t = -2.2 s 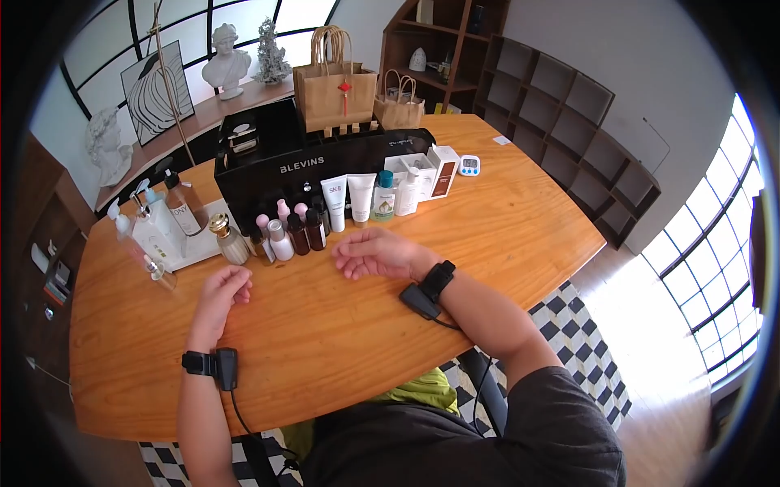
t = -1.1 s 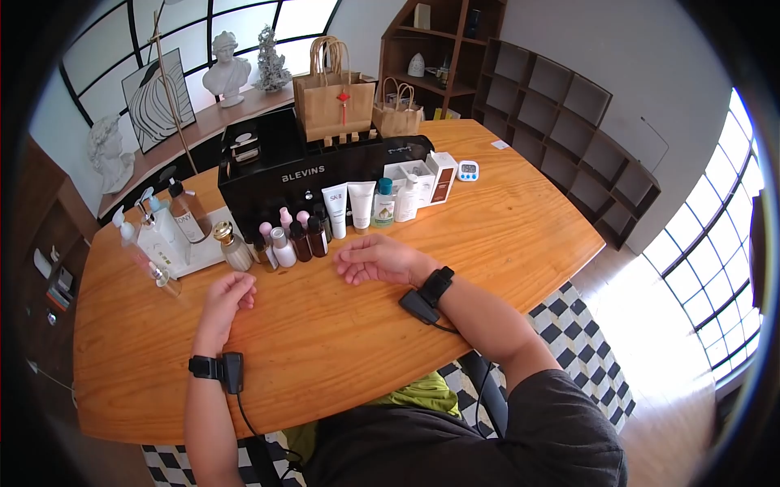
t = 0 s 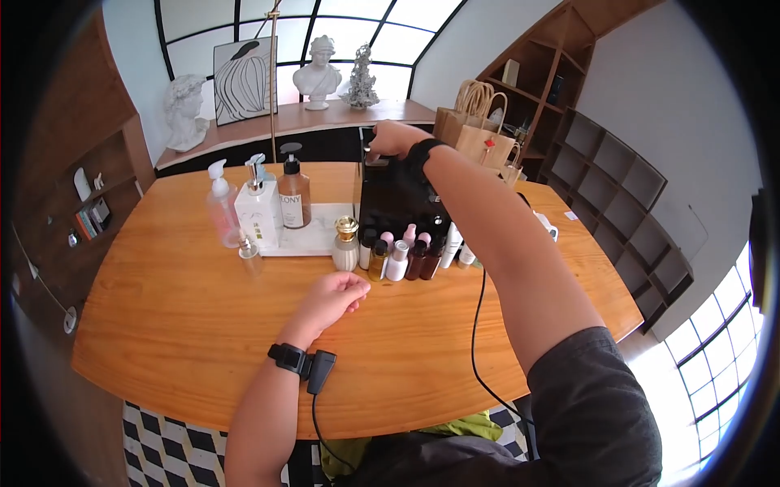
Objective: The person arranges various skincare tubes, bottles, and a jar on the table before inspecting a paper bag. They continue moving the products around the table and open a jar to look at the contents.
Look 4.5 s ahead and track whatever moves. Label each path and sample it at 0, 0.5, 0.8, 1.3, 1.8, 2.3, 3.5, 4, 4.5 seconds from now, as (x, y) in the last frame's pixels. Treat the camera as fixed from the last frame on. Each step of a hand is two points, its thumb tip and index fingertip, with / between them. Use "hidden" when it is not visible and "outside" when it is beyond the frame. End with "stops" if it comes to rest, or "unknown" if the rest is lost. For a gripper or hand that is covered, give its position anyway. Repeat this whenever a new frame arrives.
square glass cream jar: (374, 157) (371, 163) (378, 166) (390, 168) (444, 251) (407, 318) stops
square gold jar lid with white sticker: (369, 138) (370, 150) (374, 152) (387, 150) (453, 228) (409, 303) (401, 303) stops
left hand: (367, 284)/(367, 290) (370, 286)/(368, 292) (370, 287)/(369, 292) (372, 288)/(370, 293) (374, 289)/(371, 294) (387, 304)/(382, 279) (394, 330)/(395, 290) stops
right hand: (365, 162)/(378, 151) (371, 170)/(381, 156) (372, 174)/(386, 158) (396, 174)/(404, 155) (462, 265)/(453, 223) (417, 325)/(413, 289) (431, 290)/(419, 282) (427, 315)/(408, 286) (426, 317)/(408, 289)

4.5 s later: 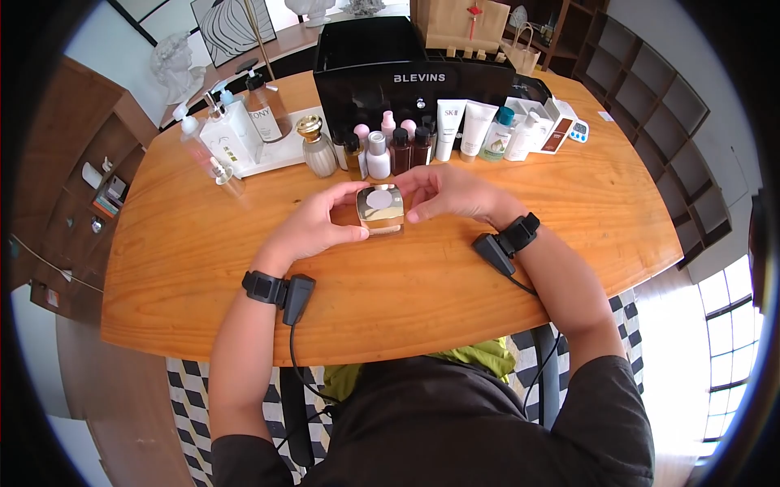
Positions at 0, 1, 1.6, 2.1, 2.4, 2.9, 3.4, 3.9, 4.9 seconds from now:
square gold jar lid with white sticker: (379, 202) (380, 206) (380, 207) (381, 209) (382, 210) (385, 210) (384, 213) (384, 218) (386, 220)
right hand: (408, 222)/(390, 189) (408, 216)/(394, 195) (404, 203)/(395, 193) (401, 206)/(395, 197) (398, 214)/(388, 197) (403, 212)/(389, 186) (404, 204)/(392, 185) (406, 195)/(396, 194) (406, 197)/(395, 195)

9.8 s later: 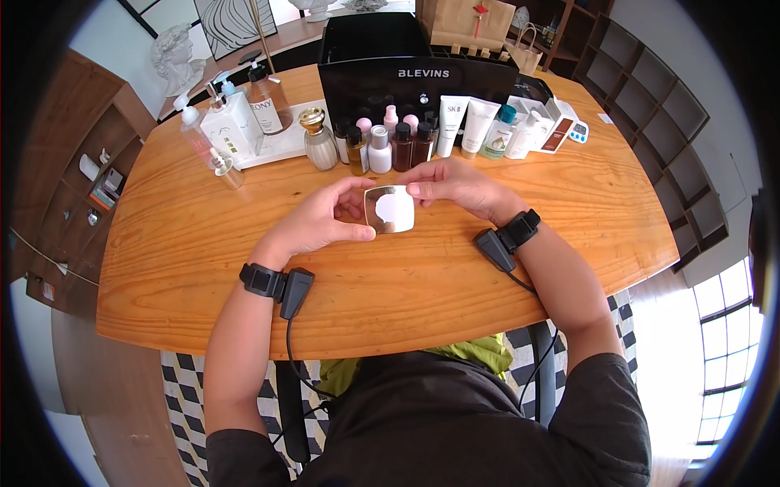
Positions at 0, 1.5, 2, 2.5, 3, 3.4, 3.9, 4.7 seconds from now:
square glass cream jar: (388, 213) (388, 214) (391, 207) (381, 198) (380, 205) (376, 204) (359, 191) (369, 195)
square gold jar lid with white sticker: (390, 208) (389, 213) (392, 200) (396, 185) (387, 188) (397, 193) (380, 179) (387, 180)
left hand: (372, 237)/(376, 189) (373, 240)/(373, 189) (376, 227)/(375, 188) (383, 225)/(374, 173) (385, 224)/(374, 193) (394, 230)/(375, 191) (382, 217)/(359, 176) (390, 220)/(377, 181)
right hand: (408, 190)/(398, 188) (410, 193)/(397, 189) (404, 191)/(397, 185) (410, 168)/(400, 182) (402, 167)/(393, 185) (371, 210)/(402, 153) (370, 201)/(385, 153) (398, 205)/(375, 152)

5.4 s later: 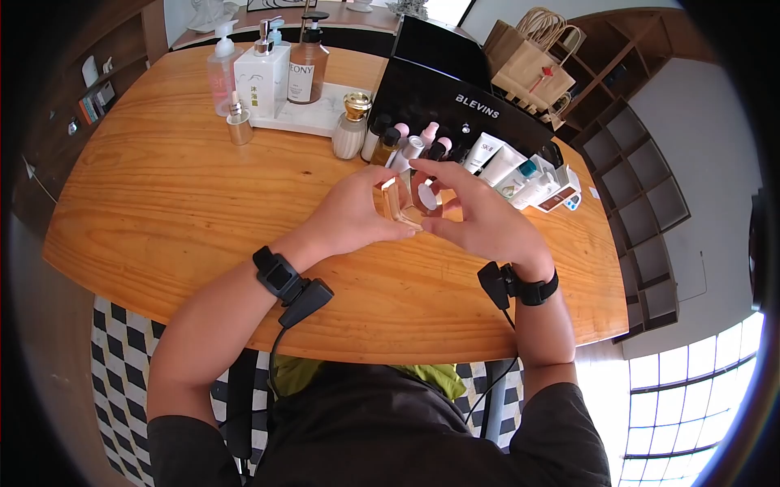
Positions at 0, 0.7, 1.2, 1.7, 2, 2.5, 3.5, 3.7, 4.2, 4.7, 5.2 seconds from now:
square glass cream jar: (391, 202) (411, 205) (446, 225) (531, 343) (559, 362) (546, 344) (397, 211) stops
square gold jar lid with white sticker: (424, 195) (443, 170) (483, 163) (471, 212) (461, 215) (460, 218) (431, 207) (426, 208) stops
left hand: (409, 232)/(399, 184) (409, 234)/(405, 182) (434, 265)/(442, 183) (503, 368)/(502, 305) (499, 374)/(517, 307) (508, 356)/(516, 293) (409, 242)/(407, 189) (409, 243)/(406, 190) (410, 245)/(406, 194) stops
right hand: (432, 228)/(420, 165) (447, 207)/(445, 139) (493, 176)/(484, 137) (483, 226)/(461, 184) (472, 230)/(453, 187) (473, 233)/(451, 192) (430, 233)/(433, 176) (424, 233)/(427, 176) (427, 240)/(417, 184) (418, 233)/(429, 186) (414, 237)/(426, 188)

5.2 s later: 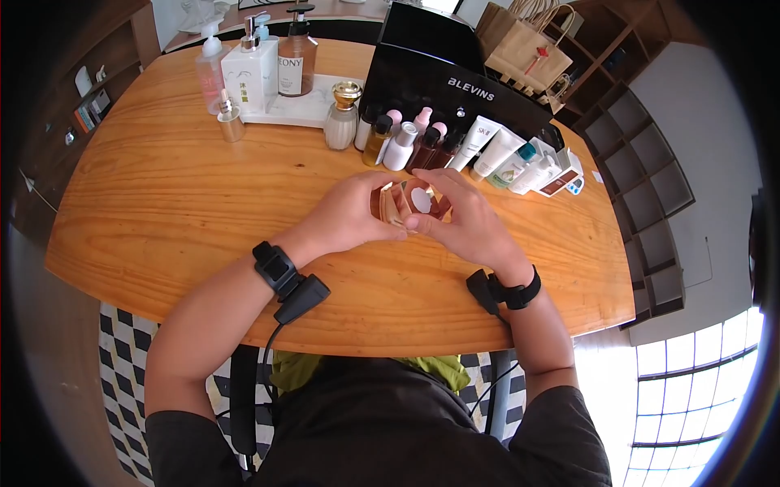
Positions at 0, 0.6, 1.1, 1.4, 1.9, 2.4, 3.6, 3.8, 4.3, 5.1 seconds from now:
square glass cream jar: (388, 203) (389, 204) (387, 205) (386, 204) (385, 204) (387, 208) (387, 209) (387, 210) (396, 214) (416, 228)
left hand: (406, 237)/(401, 185) (404, 238)/(399, 183) (403, 240)/(401, 187) (402, 239)/(399, 189) (405, 238)/(396, 186) (403, 243)/(397, 201) (403, 244)/(398, 198) (403, 245)/(398, 199) (394, 240)/(400, 189) (380, 179)/(383, 178)
right hand: (409, 226)/(420, 175) (421, 215)/(434, 181) (416, 218)/(426, 181) (423, 206)/(435, 183) (422, 209)/(432, 170) (427, 205)/(438, 183) (418, 233)/(417, 179) (417, 233)/(416, 179) (414, 234)/(416, 181) (443, 191)/(433, 185)

